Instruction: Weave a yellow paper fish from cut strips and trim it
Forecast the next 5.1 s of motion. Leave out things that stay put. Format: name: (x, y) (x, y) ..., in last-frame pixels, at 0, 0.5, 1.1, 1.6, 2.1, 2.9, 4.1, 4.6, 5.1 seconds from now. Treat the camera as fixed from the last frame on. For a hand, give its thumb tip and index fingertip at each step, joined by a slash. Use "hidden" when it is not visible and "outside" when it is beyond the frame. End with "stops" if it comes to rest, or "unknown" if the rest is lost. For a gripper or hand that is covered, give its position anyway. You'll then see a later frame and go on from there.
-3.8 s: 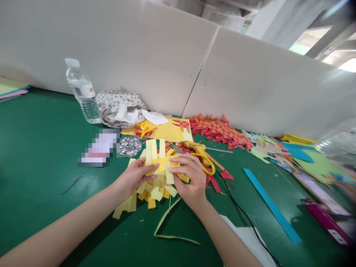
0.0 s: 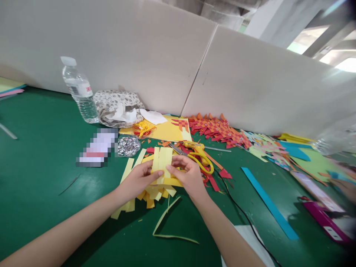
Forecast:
woven yellow paper piece: (164, 170) (159, 163) (157, 166) (155, 166) (158, 166) (158, 166) (163, 164) stops
left hand: (165, 172)/(169, 164) (161, 165)/(162, 159) (158, 162)/(158, 161) (157, 161)/(157, 157) (159, 163)/(158, 161) (161, 165)/(160, 162) (159, 166)/(157, 167) (159, 168)/(159, 159) (161, 167)/(160, 160)
right hand: (167, 167)/(170, 160) (167, 167)/(173, 155) (168, 169)/(174, 153) (173, 161)/(184, 149) (167, 166)/(175, 150) (169, 165)/(176, 150) (168, 167)/(175, 152) (169, 166)/(174, 153) (165, 170)/(171, 154)

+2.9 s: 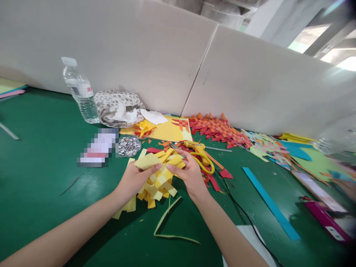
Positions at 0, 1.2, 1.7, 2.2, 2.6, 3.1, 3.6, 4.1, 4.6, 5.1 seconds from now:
woven yellow paper piece: (159, 166) (164, 164) (165, 164) (162, 165) (163, 163) (165, 176) (164, 174) (161, 167) (159, 170) (159, 166)
left hand: (162, 165)/(161, 162) (160, 166)/(157, 167) (160, 168)/(160, 159) (162, 166)/(161, 160) (162, 167)/(163, 164) (165, 177)/(163, 179) (166, 178)/(166, 170) (164, 171)/(163, 165) (163, 169)/(163, 160) (161, 166)/(160, 160)
right hand: (170, 165)/(177, 150) (169, 167)/(175, 152) (169, 166)/(175, 153) (166, 170)/(171, 154) (166, 168)/(173, 153) (167, 173)/(171, 159) (166, 170)/(173, 158) (167, 171)/(172, 157) (169, 170)/(173, 157) (167, 170)/(175, 151)

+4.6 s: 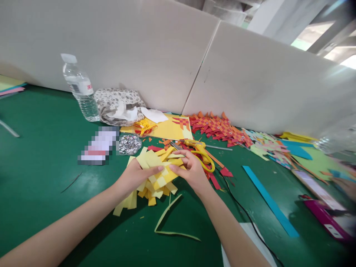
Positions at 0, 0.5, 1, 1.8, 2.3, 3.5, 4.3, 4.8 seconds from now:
woven yellow paper piece: (160, 168) (160, 164) (165, 158) (181, 149) stops
folded yellow paper strip: hidden hidden hidden hidden hidden (150, 157) (153, 166) (157, 163)
left hand: (164, 167)/(164, 158) (161, 164)/(161, 158) (160, 160)/(157, 154) (141, 164)/(148, 164) (153, 176)/(148, 172) (144, 143)/(147, 143) (148, 149)/(142, 150) (151, 152)/(155, 144)
right hand: (170, 169)/(174, 156) (168, 168)/(175, 150) (172, 164)/(180, 147) (184, 154)/(195, 146) stops

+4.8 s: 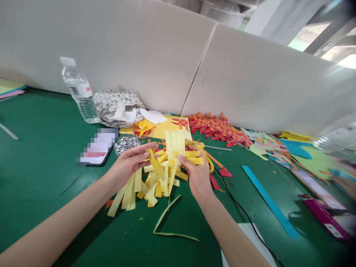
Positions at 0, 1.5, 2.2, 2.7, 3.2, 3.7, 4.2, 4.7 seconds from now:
woven yellow paper piece: (178, 150) (167, 162) (169, 160) (171, 158) (177, 155) (169, 160) (164, 164) (163, 165)
folded yellow paper strip: (156, 164) (149, 161) (156, 157) (150, 147) (152, 154) (163, 160) (163, 156) (164, 156)
left hand: (149, 153)/(154, 145) (152, 180)/(168, 183) (157, 182)/(166, 183) (158, 175)/(163, 168) (147, 152)/(147, 136) (149, 159)/(153, 155) (150, 161)/(148, 163) (148, 162)/(149, 163)
right hand: (181, 155)/(191, 146) (168, 168)/(175, 158) (168, 164)/(173, 157) (169, 164)/(176, 155) (177, 157)/(186, 153) (169, 163)/(176, 155) (161, 170)/(168, 162) (159, 172)/(166, 162)

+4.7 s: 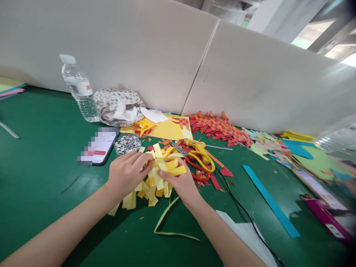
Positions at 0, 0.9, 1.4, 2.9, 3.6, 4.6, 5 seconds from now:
woven yellow paper piece: (164, 165) (168, 161) (171, 159) (164, 166) (164, 166) (178, 163) (169, 165)
folded yellow paper strip: (165, 156) (169, 152) (170, 151) (170, 159) (171, 158) hidden hidden
left hand: (149, 161)/(150, 163) (149, 166)/(163, 158) (149, 152)/(152, 152) (161, 170)/(161, 168) (161, 169)/(159, 178) (149, 150)/(155, 153) (163, 169)/(164, 162)
right hand: (160, 172)/(167, 162) (166, 165)/(174, 157) (171, 162)/(178, 155) (163, 172)/(171, 157) (163, 171)/(170, 156) (177, 160)/(177, 153) (165, 166)/(163, 156)

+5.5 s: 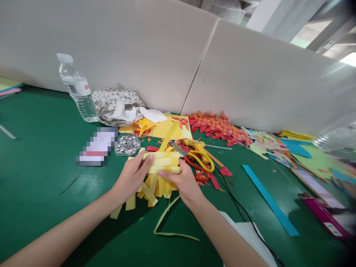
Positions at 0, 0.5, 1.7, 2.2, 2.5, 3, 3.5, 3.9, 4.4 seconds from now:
woven yellow paper piece: (164, 165) (165, 166) (173, 161) (165, 160) (166, 161) (174, 153) (152, 161) (155, 164) (158, 166)
left hand: (154, 157)/(153, 166) (153, 157)/(150, 168) (171, 177)/(169, 167) (163, 167)/(163, 164) (163, 168)/(160, 160) (172, 187)/(169, 174) (156, 158)/(154, 155) (163, 168)/(161, 159) (164, 171)/(163, 160)
right hand: (160, 172)/(164, 157) (159, 172)/(163, 158) (180, 154)/(178, 148) (172, 160)/(173, 153) (174, 159)/(175, 152) (182, 154)/(180, 151) (170, 159)/(175, 155) (180, 155)/(182, 148) (173, 159)/(175, 154)

